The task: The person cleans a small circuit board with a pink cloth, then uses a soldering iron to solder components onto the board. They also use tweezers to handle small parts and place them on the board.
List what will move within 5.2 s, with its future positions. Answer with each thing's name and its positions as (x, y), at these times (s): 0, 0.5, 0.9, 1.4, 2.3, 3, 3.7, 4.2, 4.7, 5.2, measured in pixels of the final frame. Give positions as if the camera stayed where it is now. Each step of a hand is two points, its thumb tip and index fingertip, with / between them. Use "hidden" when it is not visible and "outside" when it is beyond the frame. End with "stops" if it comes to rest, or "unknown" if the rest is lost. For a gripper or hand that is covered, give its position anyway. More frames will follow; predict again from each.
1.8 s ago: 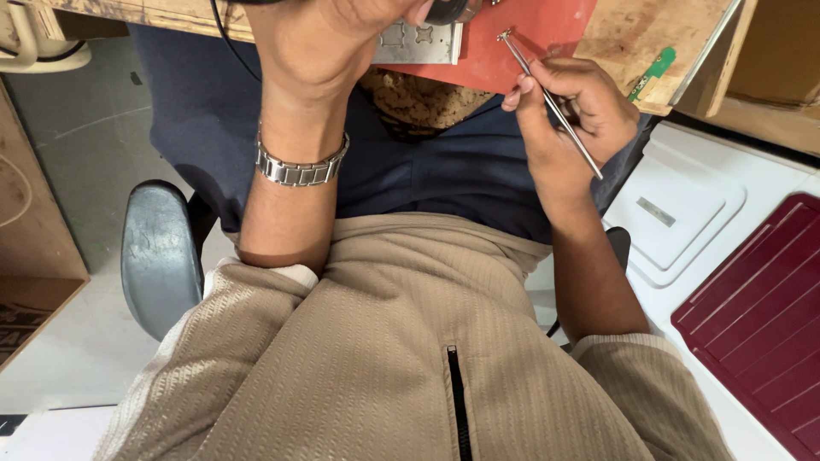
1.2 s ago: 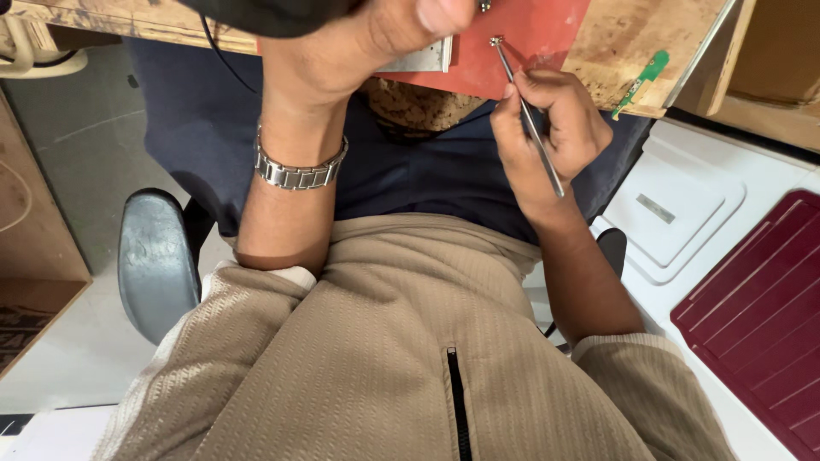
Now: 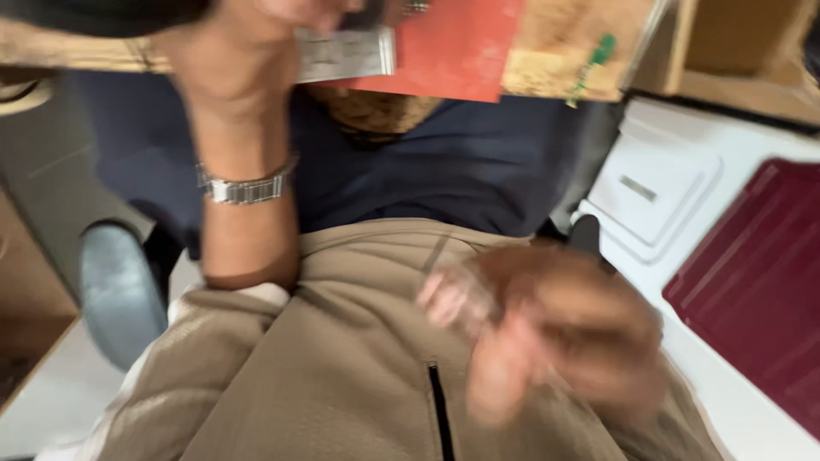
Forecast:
metal tweezers: (493, 311) hidden hidden hidden (479, 110) (487, 110) (468, 105) (462, 99) stops
black hot air soldering gun: (141, 13) outside outside outside outside (204, 10) (225, 20) (221, 24) (222, 27) (226, 29)
tiny metal connector: hidden hidden hidden hidden (446, 25) (448, 30) (442, 22) (434, 14) (433, 10) (436, 8)
right hand: (519, 303)/(494, 298) (491, 421)/(471, 409) (490, 385)/(472, 376) (514, 323)/(501, 317) (461, 82)/(467, 75) (464, 83)/(477, 69) (446, 69)/(464, 72) (437, 63)/(457, 67) (439, 60)/(459, 60) (440, 57)/(458, 60)

